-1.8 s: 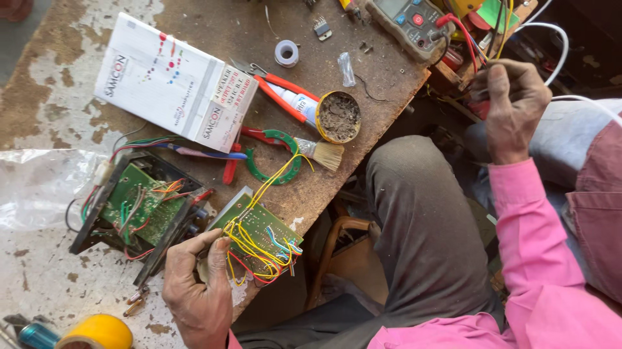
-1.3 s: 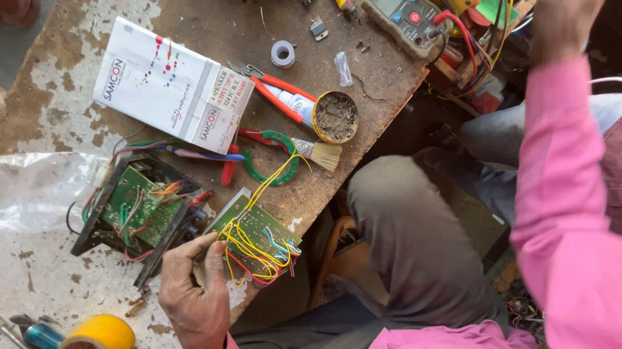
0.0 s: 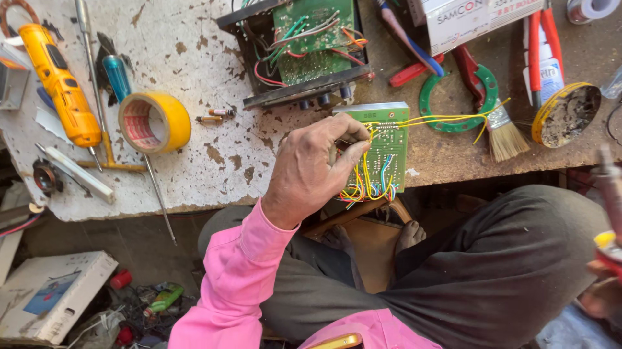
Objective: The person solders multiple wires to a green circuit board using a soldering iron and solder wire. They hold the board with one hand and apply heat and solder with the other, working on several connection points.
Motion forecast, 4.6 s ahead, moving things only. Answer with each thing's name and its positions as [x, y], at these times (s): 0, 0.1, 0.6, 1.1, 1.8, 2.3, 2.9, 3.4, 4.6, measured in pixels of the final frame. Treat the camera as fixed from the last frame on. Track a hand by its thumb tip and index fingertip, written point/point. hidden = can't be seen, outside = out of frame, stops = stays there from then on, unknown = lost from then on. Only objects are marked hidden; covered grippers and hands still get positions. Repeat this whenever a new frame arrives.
red and black soldering iron: [612, 247] [604, 263] [545, 238] [576, 233] [503, 214] [517, 212] [566, 217] [556, 202] [528, 220]
short piece of solder wire: hidden hidden [384, 139] [393, 141] [394, 139] [399, 136] [529, 121] [519, 118] [378, 112]
small green circuit board with yellow wires: [377, 151] [379, 150] [384, 149] [385, 151] [386, 150] [386, 152] [353, 137] [353, 137] [382, 152]
left hand: [363, 144]/[361, 135] [366, 144]/[364, 135] [376, 143]/[373, 116] [388, 146]/[385, 105] [382, 144]/[381, 106] [382, 146]/[382, 115] [516, 122]/[517, 114] [509, 120]/[507, 114] [367, 138]/[370, 125]
right hand: [556, 250]/[556, 241] [560, 263]/[560, 253] [567, 287]/[554, 252] [597, 267]/[576, 228] [514, 233]/[526, 212] [527, 235]/[543, 210] [572, 230]/[588, 230] [563, 218]/[579, 215] [558, 241]/[557, 224]

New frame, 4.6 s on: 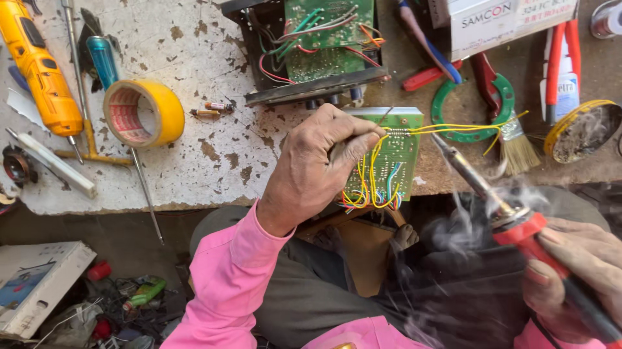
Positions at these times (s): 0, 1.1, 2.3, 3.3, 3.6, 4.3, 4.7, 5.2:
red and black soldering iron: [521, 229] [533, 224] [493, 211] [492, 212] [493, 211] [491, 206] [510, 216] [496, 207]
short piece of solder wire: [386, 115] [401, 138] stops
left hand: [373, 142]/[377, 128] [388, 149]/[379, 139] [393, 142]/[383, 140] stops
right hand: [550, 251]/[548, 234] [547, 259]/[554, 231] [499, 223]/[513, 213] [492, 222]/[506, 211] [492, 220]/[504, 210] [493, 218]/[505, 206] [514, 228]/[524, 217] [501, 217]/[511, 208]

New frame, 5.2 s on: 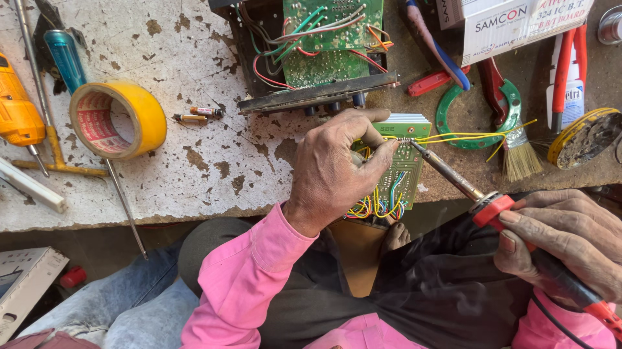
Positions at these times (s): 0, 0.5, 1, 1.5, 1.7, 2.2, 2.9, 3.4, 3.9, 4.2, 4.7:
red and black soldering iron: [493, 209] [504, 190] [509, 183] [519, 186] [511, 186] [507, 189] [502, 190] [560, 161] [563, 166] [526, 163] [522, 163]
short piece of solder wire: [403, 142] [405, 139] [404, 138] [405, 138] [405, 139] [405, 140] [405, 137] [406, 129] [407, 121] [408, 117] [405, 129]
small green circuit board with yellow wires: [394, 162] [393, 161] [392, 161] [393, 162] [393, 162] [393, 162] [392, 161] [387, 165] [379, 173] [390, 159] [390, 159]
left hand: [393, 146]/[377, 146] [394, 144]/[377, 144] [394, 145]/[376, 144] [395, 146]/[377, 145] [394, 146]/[377, 145] [393, 146]/[376, 145] [395, 141]/[377, 139] [385, 125]/[371, 125] [200, 26]/[193, 31] [395, 123]/[378, 123] [390, 138]/[378, 134]
right hand: [498, 220]/[509, 211] [507, 215]/[520, 196] [514, 212]/[526, 190] [513, 209]/[528, 185] [513, 209]/[528, 185] [506, 213]/[523, 187] [511, 219]/[517, 189] [533, 183]/[547, 160] [550, 193]/[571, 175] [526, 177]/[561, 165] [535, 185]/[535, 157]

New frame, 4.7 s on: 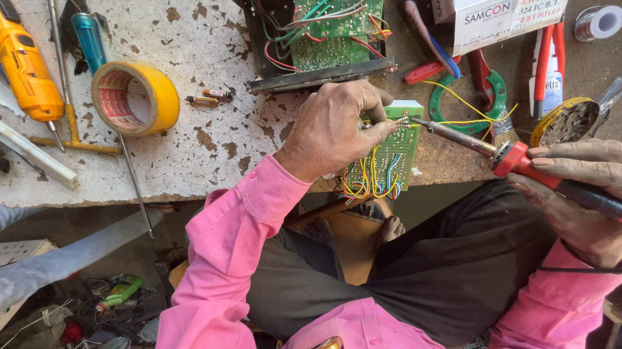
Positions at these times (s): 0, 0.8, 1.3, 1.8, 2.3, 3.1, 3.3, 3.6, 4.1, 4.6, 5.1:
red and black soldering iron: [511, 159] [501, 160] [519, 121] [549, 109] [515, 113] [505, 112] [506, 111] [507, 110] [507, 113] [569, 96] [575, 99]
left hand: [388, 128]/[377, 125] [390, 128]/[375, 127] [391, 120]/[384, 114] [393, 114]/[388, 105] [394, 111]/[387, 105] [394, 113]/[388, 105] [394, 114]/[386, 106] [394, 118]/[383, 107] [388, 119]/[381, 108] [345, 80]/[338, 76] [345, 40]/[341, 37]
right hand: [524, 180]/[523, 153] [506, 181]/[527, 167] [529, 151]/[530, 124] [550, 126]/[550, 102] [541, 136]/[544, 104] [530, 134]/[532, 101] [533, 129]/[533, 104] [536, 127]/[530, 101] [532, 133]/[532, 106] [550, 135]/[548, 106] [557, 127]/[553, 105]

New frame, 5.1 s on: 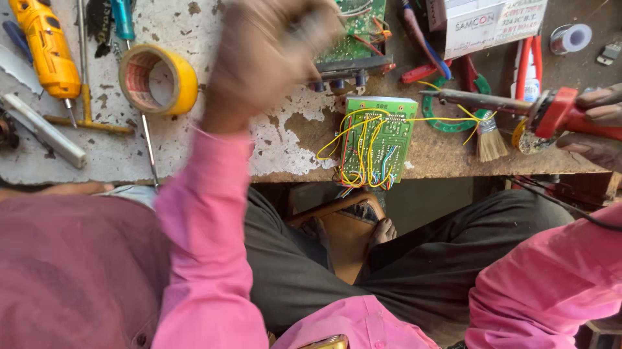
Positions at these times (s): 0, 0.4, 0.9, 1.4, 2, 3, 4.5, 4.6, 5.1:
red and black soldering iron: [555, 113] [510, 117] [491, 119] [485, 118] [488, 117] [489, 117] [541, 123] [538, 137] [479, 182]
left hand: [349, 40]/[346, 38] [389, 114]/[388, 104] [381, 113]/[384, 106] [385, 111]/[386, 106] [385, 112]/[386, 106] [388, 113]/[387, 104] [382, 132]/[384, 107] [380, 133]/[381, 105] [385, 132]/[387, 101]
right hand: [539, 139]/[535, 119] [515, 132]/[510, 107] [509, 141]/[513, 109] [508, 153]/[502, 123] [505, 140]/[513, 110] [505, 138]/[512, 109] [521, 145]/[534, 125] [524, 168]/[543, 150] [483, 198]/[505, 183]

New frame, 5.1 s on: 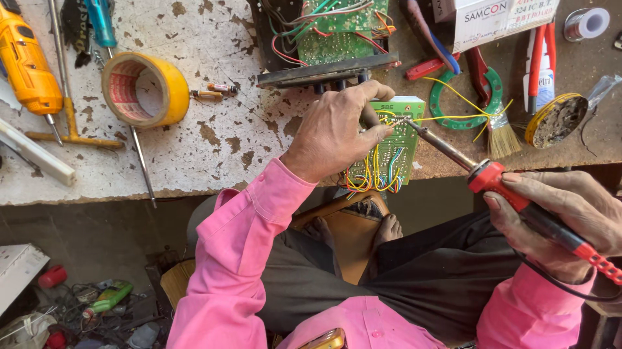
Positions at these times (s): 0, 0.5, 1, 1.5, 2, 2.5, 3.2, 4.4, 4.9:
red and black soldering iron: [488, 177] [476, 173] [475, 170] [499, 156] [548, 142] [498, 162] [481, 168] [478, 166] [520, 142]
left hand: [388, 130]/[389, 97] [387, 127]/[386, 98] [386, 126]/[384, 100] [371, 127]/[375, 99] [232, 45]/[234, 23] [381, 132]/[383, 91] [385, 130]/[388, 95] [387, 126]/[389, 95] [389, 119]/[393, 107]
right hand: [492, 194]/[516, 178] [480, 190]/[487, 183] [475, 193]/[493, 172] [513, 178]/[526, 159] [555, 171]/[577, 158] [500, 182]/[525, 170] [483, 184]/[505, 166] [480, 182]/[497, 170] [519, 168]/[506, 140]

